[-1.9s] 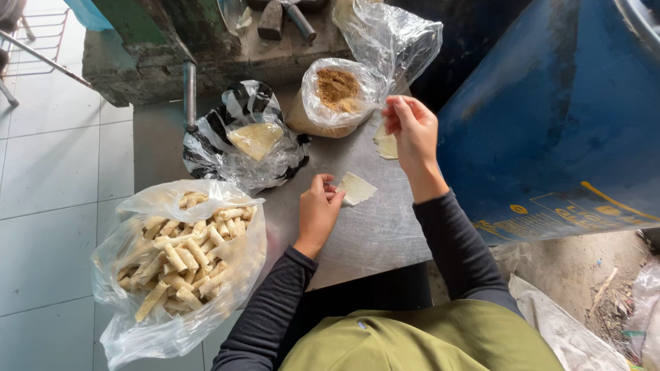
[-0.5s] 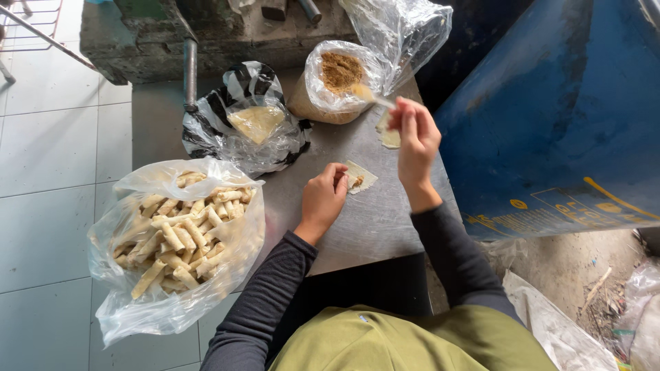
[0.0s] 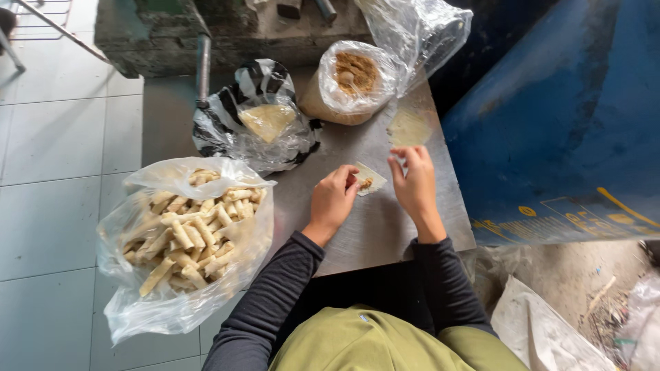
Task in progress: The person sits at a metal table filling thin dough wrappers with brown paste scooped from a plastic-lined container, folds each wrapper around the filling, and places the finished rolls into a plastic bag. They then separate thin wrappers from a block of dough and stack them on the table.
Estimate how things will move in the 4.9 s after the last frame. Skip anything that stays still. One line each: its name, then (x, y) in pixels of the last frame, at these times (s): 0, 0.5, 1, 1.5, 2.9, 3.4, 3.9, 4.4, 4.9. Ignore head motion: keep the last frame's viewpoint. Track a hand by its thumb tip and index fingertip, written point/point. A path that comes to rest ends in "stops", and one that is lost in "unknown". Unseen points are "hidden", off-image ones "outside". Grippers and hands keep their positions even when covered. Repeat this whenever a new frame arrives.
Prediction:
thin pale dough wrapper: (367, 180) (373, 183) (364, 179) (368, 177) (376, 187) (379, 187) (378, 181) (377, 170) hidden
left hand: (358, 184)/(355, 171) (366, 189)/(363, 178) (363, 193)/(358, 190) (363, 190)/(363, 190) (378, 190)/(374, 188) (378, 186)/(376, 184) (374, 172)/(364, 166) (392, 167)/(374, 166) (276, 237)/(256, 237)
right hand: (390, 159)/(393, 150) (388, 186)/(395, 183) (370, 192)/(375, 178) (379, 192)/(371, 182) (383, 191)/(386, 185) (385, 188)/(388, 183) (381, 169)/(389, 160) (423, 153)/(428, 145) (434, 126)/(435, 126)

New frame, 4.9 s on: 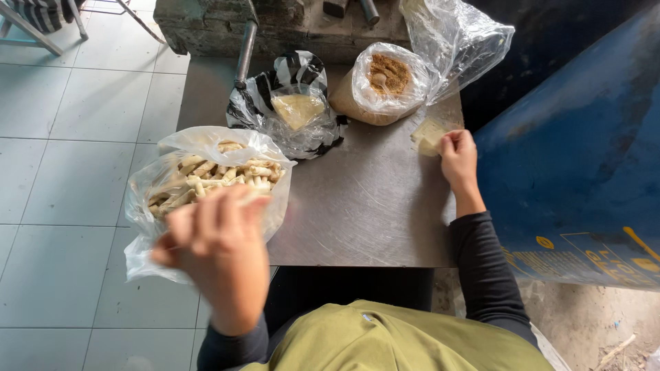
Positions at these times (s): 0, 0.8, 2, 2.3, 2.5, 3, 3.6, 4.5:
small clear plastic spoon: (381, 85) (381, 85) (381, 85) (381, 85) (381, 85) (366, 62) (391, 70) (401, 78)
thin pale dough wrapper: hidden (381, 179) (362, 178) (363, 177) (362, 175) (356, 168) stops
thin pale dough wrapper: hidden (395, 160) (402, 179) stops
left hand: (266, 196)/(248, 192) (366, 186)/(356, 177) (346, 175)/(344, 173) (348, 172)/(344, 171) (345, 167)/(341, 168) (339, 161)/(335, 162) (345, 161)/(339, 160) (341, 170)/(337, 160)
right hand: (443, 131)/(444, 131) (398, 173)/(400, 162) (416, 166)/(414, 164) (417, 152)/(427, 138) (388, 117)/(395, 92) (358, 44)/(358, 37) (395, 51)/(394, 47) (431, 57)/(417, 64)

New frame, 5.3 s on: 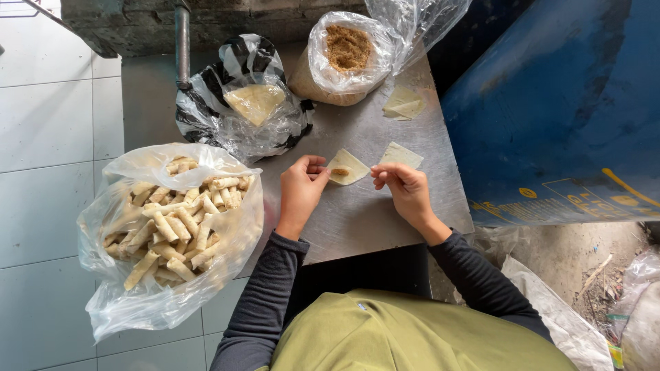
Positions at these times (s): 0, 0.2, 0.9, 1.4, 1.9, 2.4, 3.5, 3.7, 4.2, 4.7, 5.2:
small clear plastic spoon: (356, 172) (361, 178) (337, 70) stops
thin pale dough wrapper: (345, 168) (347, 170) (344, 171) (343, 167) (335, 168) (339, 168) (342, 175) (343, 171) (343, 167) (341, 150) (272, 187)
thin pale dough wrapper: (400, 158) (400, 158) (400, 158) (400, 158) (400, 158) (400, 158) (400, 158) (400, 158) (400, 158) (389, 168) (374, 175)
left hand: (328, 169)/(324, 161) (329, 171)/(324, 163) (330, 176)/(325, 164) (335, 173)/(329, 164) (330, 176)/(324, 169) (336, 179)/(331, 177) (341, 191)/(338, 185) (339, 181)/(333, 180) (336, 173)/(328, 173) (350, 157)/(341, 151) (270, 229)/(262, 220)
right hand: (382, 173)/(374, 170) (387, 189)/(380, 183) (347, 87)/(357, 52) (360, 171)/(365, 168) (339, 183)/(336, 173) (343, 182)/(340, 180) (348, 190)/(352, 185) (347, 179)/(353, 175) (350, 171)/(354, 167) (373, 175)/(382, 161) (341, 181)/(342, 173)

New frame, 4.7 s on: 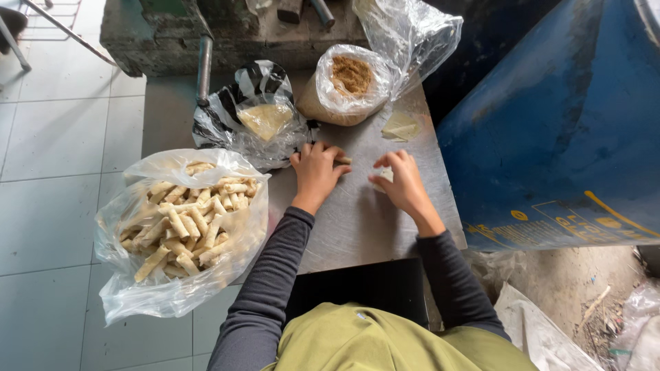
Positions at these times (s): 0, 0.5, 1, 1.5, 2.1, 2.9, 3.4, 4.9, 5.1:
small clear plastic spoon: (342, 90) (342, 90) (342, 90) (336, 77) (355, 76) (363, 188) (372, 197) (343, 82) (343, 82)
thin pale dough wrapper: (341, 161) (280, 185) (231, 213) (177, 242) stops
thin pale dough wrapper: (384, 179) (369, 182) (351, 185) (351, 185) (347, 171) (352, 181) (352, 183) (343, 178) (338, 179)
left hand: (349, 161)/(342, 156) (282, 202)/(277, 193) (257, 218)/(242, 203) (339, 185)/(331, 182) (330, 169)/(324, 163) (335, 180)/(330, 173) (338, 181)/(331, 173) (340, 187)/(337, 181) (338, 196)/(334, 183)
right hand: (369, 177)/(376, 165) (340, 181)/(341, 174) (345, 108)/(345, 91) (338, 70)/(335, 62) (371, 51)/(362, 55) (382, 187)/(376, 181) (391, 207)/(385, 197) (346, 191)/(352, 181) (343, 194)/(343, 185)

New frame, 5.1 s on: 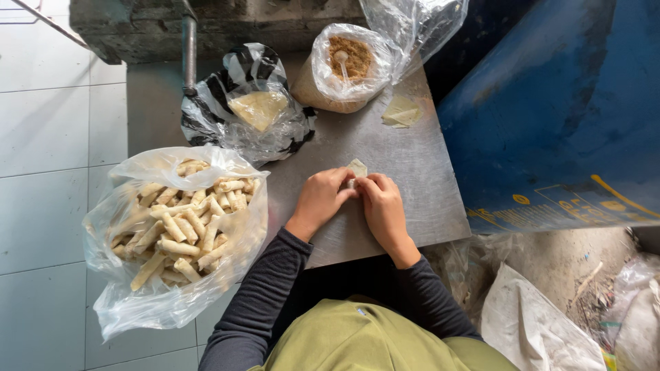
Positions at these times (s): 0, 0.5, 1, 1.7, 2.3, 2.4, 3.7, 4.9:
thin pale dough wrapper: (355, 174) (356, 177) (365, 184) (370, 184) (372, 181) (373, 183) hidden hidden
thin pale dough wrapper: hidden hidden hidden hidden hidden hidden (393, 147) (358, 148)
left hand: (354, 191)/(350, 178) (355, 186)/(350, 181) (361, 190)/(359, 189) (370, 190)/(365, 188) (368, 186)/(365, 185) (367, 185)/(362, 186) (209, 223)/(193, 222) (343, 143)/(336, 138)
right hand: (361, 189)/(359, 180) (358, 183)/(357, 182) (370, 201)/(371, 196) (378, 190)/(381, 187) (380, 181)/(383, 179) (379, 183)/(383, 179) (403, 132)/(395, 134) (337, 63)/(336, 48)

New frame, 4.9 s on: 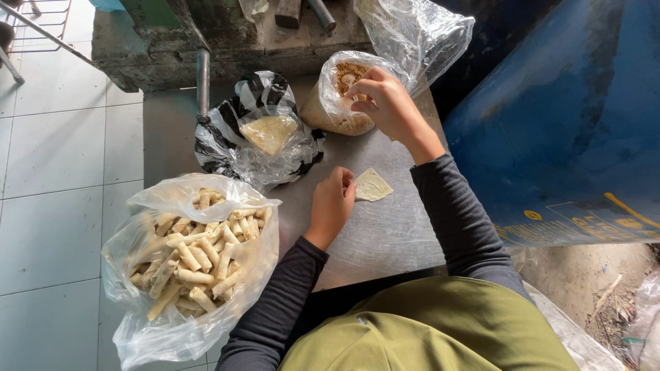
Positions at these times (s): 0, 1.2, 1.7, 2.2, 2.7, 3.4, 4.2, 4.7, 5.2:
small clear plastic spoon: (349, 86) (357, 78) (380, 84) (395, 183) (385, 204) (392, 100) (363, 94) stops
thin pale dough wrapper: (371, 187) (378, 183) (380, 186) (384, 189) (386, 194) (382, 196) (383, 191) stops
left hand: (356, 182)/(349, 178) (361, 180)/(356, 174) (363, 184)/(357, 178) (365, 187)/(362, 182) (368, 190)/(365, 185) (368, 196)/(368, 188) (380, 195)/(373, 187) (371, 211)/(369, 196) (374, 214)/(370, 204)
right hand: (350, 110)/(348, 96) (368, 62)/(368, 67) (421, 66)/(408, 76) (433, 175)/(421, 180) (407, 226)/(403, 216) (417, 124)/(413, 114) (393, 196)/(397, 190) (379, 207)/(376, 198) (381, 211)/(379, 200)

